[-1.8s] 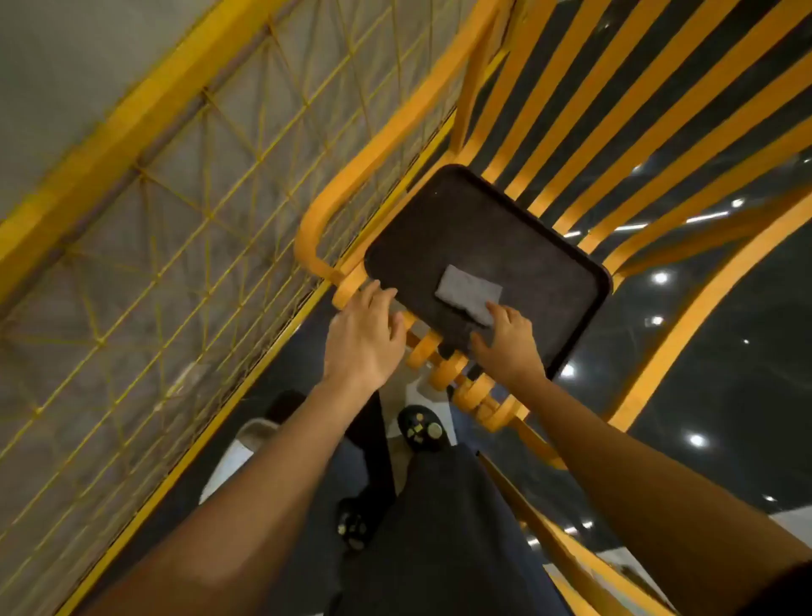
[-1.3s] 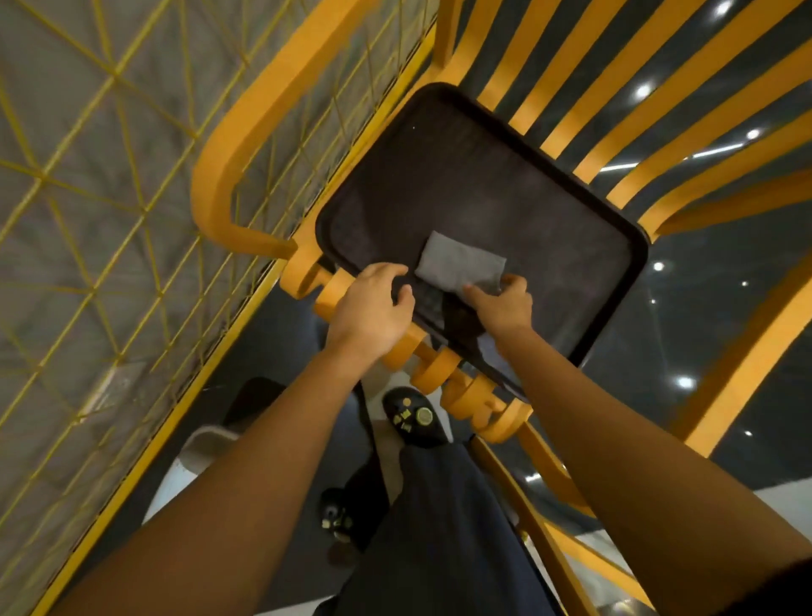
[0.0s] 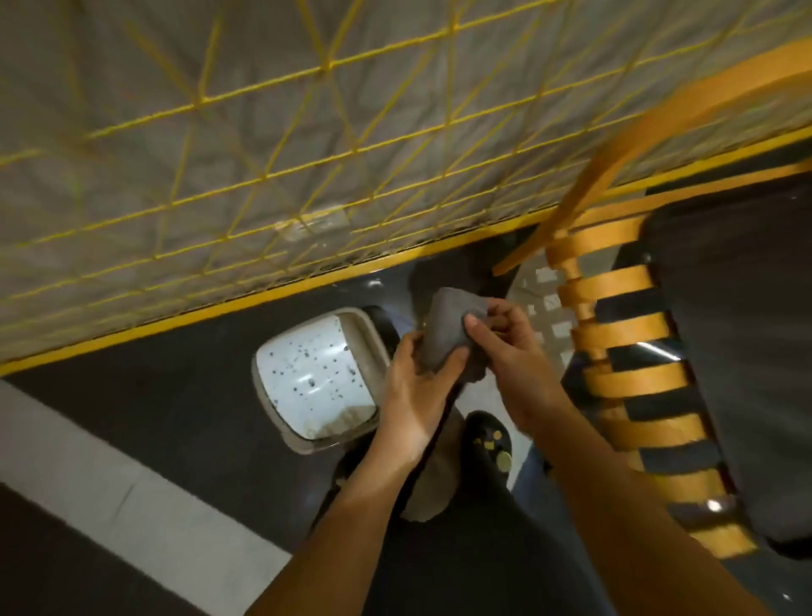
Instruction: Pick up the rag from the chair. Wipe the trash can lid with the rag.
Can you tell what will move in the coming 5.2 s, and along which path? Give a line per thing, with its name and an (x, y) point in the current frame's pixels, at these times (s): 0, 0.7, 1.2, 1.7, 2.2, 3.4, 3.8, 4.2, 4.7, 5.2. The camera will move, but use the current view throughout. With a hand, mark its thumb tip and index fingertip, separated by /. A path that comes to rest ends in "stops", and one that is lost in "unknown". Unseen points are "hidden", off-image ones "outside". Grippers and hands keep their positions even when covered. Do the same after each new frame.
gray rag: (452, 329) (274, 447) (182, 561) (192, 484) (284, 371) (268, 388) (268, 364) (331, 329) (336, 339) (325, 335)
left hand: (466, 345)/(440, 323) (230, 446)/(275, 424) (143, 594)/(164, 555) (195, 507)/(133, 472) (293, 384)/(279, 358) (272, 395)/(264, 374) (262, 380)/(252, 363) (293, 384)/(271, 348) stops
right hand: (466, 320)/(470, 300) (326, 411)/(329, 402) (332, 467)/(329, 457) (358, 417)/(363, 397) (315, 388)/(307, 329) (316, 382)/(310, 324) (267, 373)/(263, 356) (340, 345)/(315, 310) (358, 361)/(323, 325) (314, 348)/(317, 320)

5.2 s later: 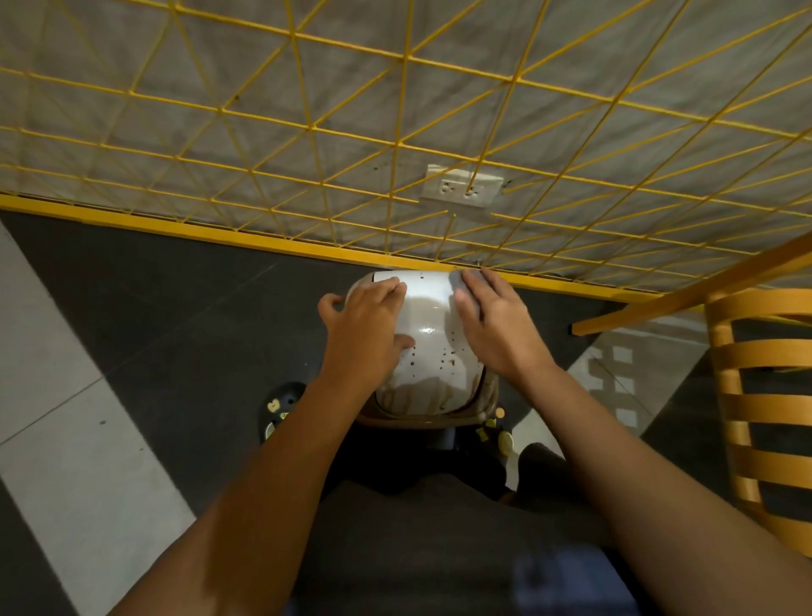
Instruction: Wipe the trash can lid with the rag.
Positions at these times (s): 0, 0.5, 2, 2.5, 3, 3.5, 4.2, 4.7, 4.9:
gray rag: (462, 286) (450, 280) (411, 274) (402, 296) (402, 297) (374, 308) (393, 344) (437, 324) (475, 318)
left hand: (414, 327)/(404, 271) (414, 329)/(404, 271) (438, 285)/(415, 227) (415, 305)/(413, 263) (404, 305)/(414, 273) (391, 332)/(377, 289) (406, 378)/(409, 346) (436, 304)/(425, 301) (453, 302)/(467, 301)
right hand: (459, 288)/(462, 265) (455, 275)/(451, 262) (478, 247)/(396, 264) (434, 324)/(440, 274) (435, 323)/(439, 272) (435, 324)/(441, 274) (435, 324)/(441, 274) (457, 297)/(445, 273) (462, 311)/(468, 271)

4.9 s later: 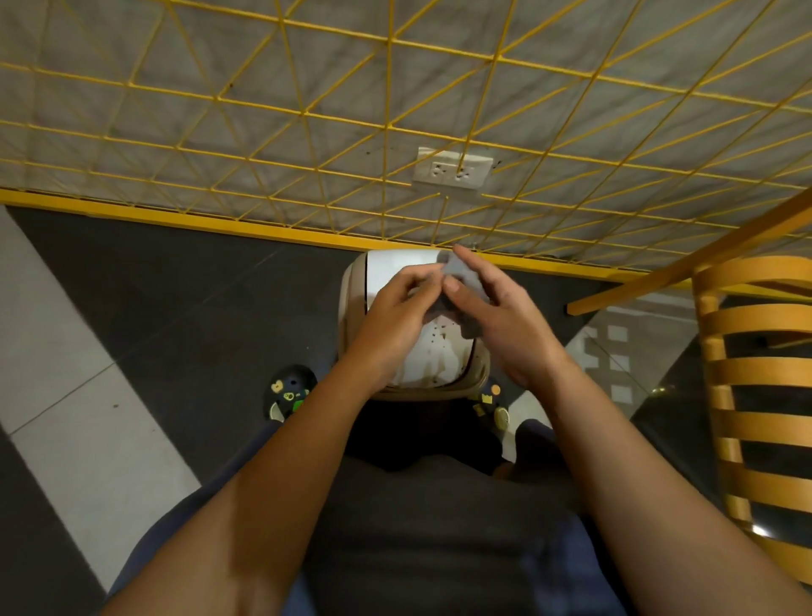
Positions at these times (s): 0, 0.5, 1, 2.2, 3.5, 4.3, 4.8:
gray rag: (459, 287) (464, 294) (442, 296) (416, 321) (438, 306) (473, 322) (482, 345)
left hand: (438, 272)/(452, 272) (404, 276)/(412, 247) (405, 278)/(412, 250) (409, 279)/(413, 251) (411, 278)/(414, 253) (409, 277)/(412, 251) (407, 280)/(404, 244)
right hand: (446, 280)/(452, 243) (462, 315)/(459, 278) (435, 323)/(434, 287) (411, 353)/(403, 321) (440, 324)/(443, 286) (447, 328)/(489, 290) (471, 346)/(495, 321)

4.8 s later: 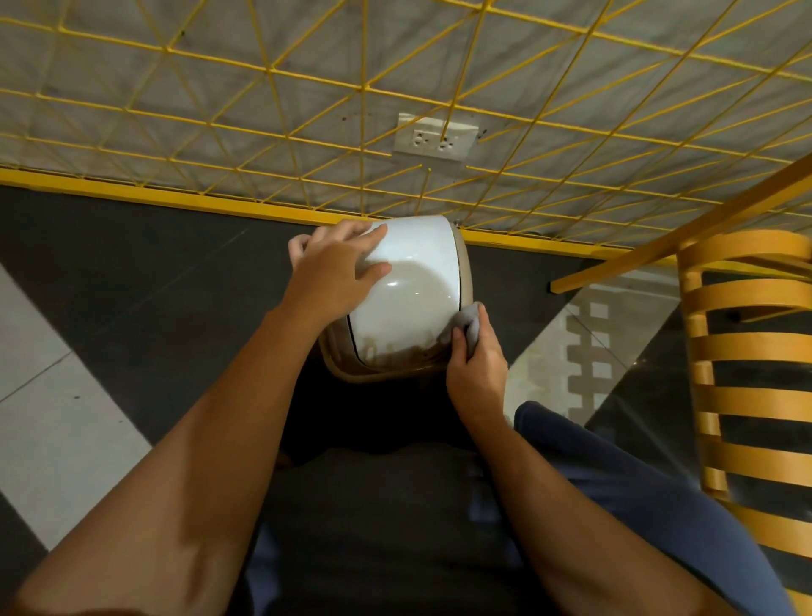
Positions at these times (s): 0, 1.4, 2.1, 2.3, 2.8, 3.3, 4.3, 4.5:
gray rag: (468, 325) (450, 284) (413, 321) (417, 313) (416, 311) (415, 322) (443, 269) (418, 244)
small beige trash can with white swing lid: (396, 297) (406, 274) (408, 276) (406, 276) (404, 277) (404, 275) (397, 276) (397, 276)
left hand: (389, 258)/(385, 218) (402, 280)/(371, 211) (400, 282)/(372, 211) (400, 283)/(372, 213) (397, 283)/(372, 212) (397, 283)/(371, 213) (443, 239)/(437, 210) (425, 238)/(422, 199)
right hand: (457, 326)/(482, 301) (443, 282)/(462, 272) (413, 304)/(402, 289) (418, 299)/(418, 289) (421, 301)/(400, 297) (421, 307)/(400, 290) (455, 269)/(438, 238) (440, 246)/(426, 224)

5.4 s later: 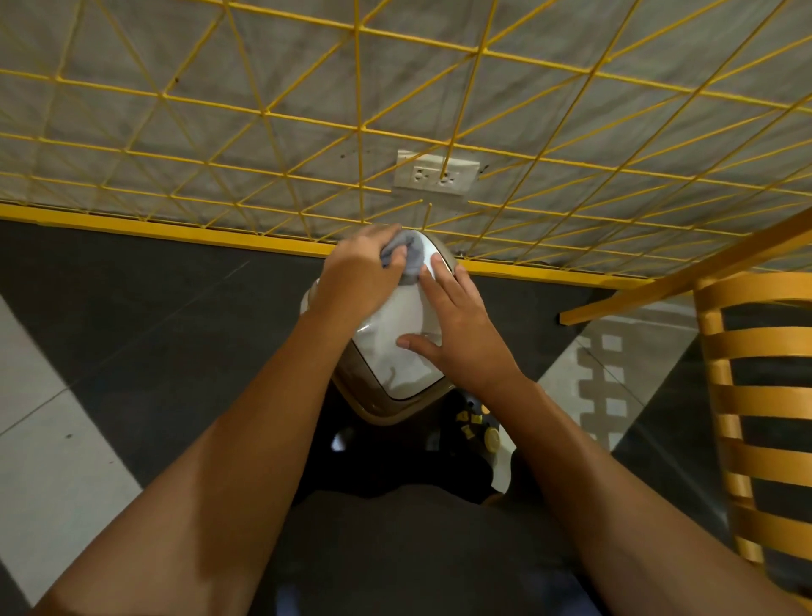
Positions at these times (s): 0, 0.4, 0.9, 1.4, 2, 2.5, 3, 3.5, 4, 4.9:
gray rag: (403, 253) (419, 232) (369, 262) (393, 282) (355, 311) (367, 348) (371, 341) (460, 330) (501, 354) (454, 385)
left hand: (400, 241)/(397, 226) (411, 222)/(407, 227) (361, 253)/(365, 236) (382, 267)/(386, 239) (343, 302)/(355, 284) (357, 357)/(335, 317) (360, 343)/(358, 307) (457, 329)/(444, 298) (372, 355)/(356, 257) (373, 360)/(352, 260)
right hand: (395, 336)/(421, 259) (394, 334)/(419, 259) (394, 334)/(420, 256) (395, 335)/(419, 259) (395, 335)/(421, 258) (395, 334)/(422, 257) (400, 333)/(424, 256) (480, 292)/(422, 328) (485, 358)/(505, 338) (458, 422)/(448, 382)

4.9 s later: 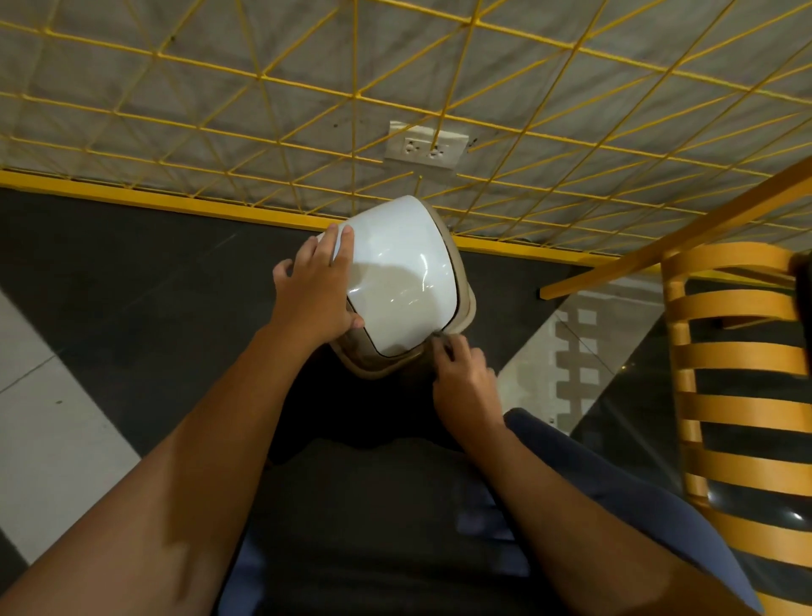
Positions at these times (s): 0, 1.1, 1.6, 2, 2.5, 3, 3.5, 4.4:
gray rag: (441, 345) (443, 337) (431, 348) (422, 354) (423, 368) (423, 358) (470, 327) (451, 339)
small beige trash can with white swing lid: (392, 283) (389, 284) (390, 284) (390, 285) (390, 285) (391, 283) (396, 282) (377, 294)
left hand: (367, 318)/(347, 223) (367, 318)/(346, 223) (367, 318)/(346, 223) (368, 318)/(347, 224) (367, 318)/(346, 223) (368, 317)/(348, 224) (382, 332)/(360, 218) (345, 326)/(339, 214)
right hand: (445, 378)/(436, 342) (438, 377)/(438, 328) (436, 375)/(423, 338) (427, 382)/(415, 341) (420, 393)/(415, 349) (424, 382)/(418, 338) (463, 332)/(472, 308) (447, 347)/(432, 355)

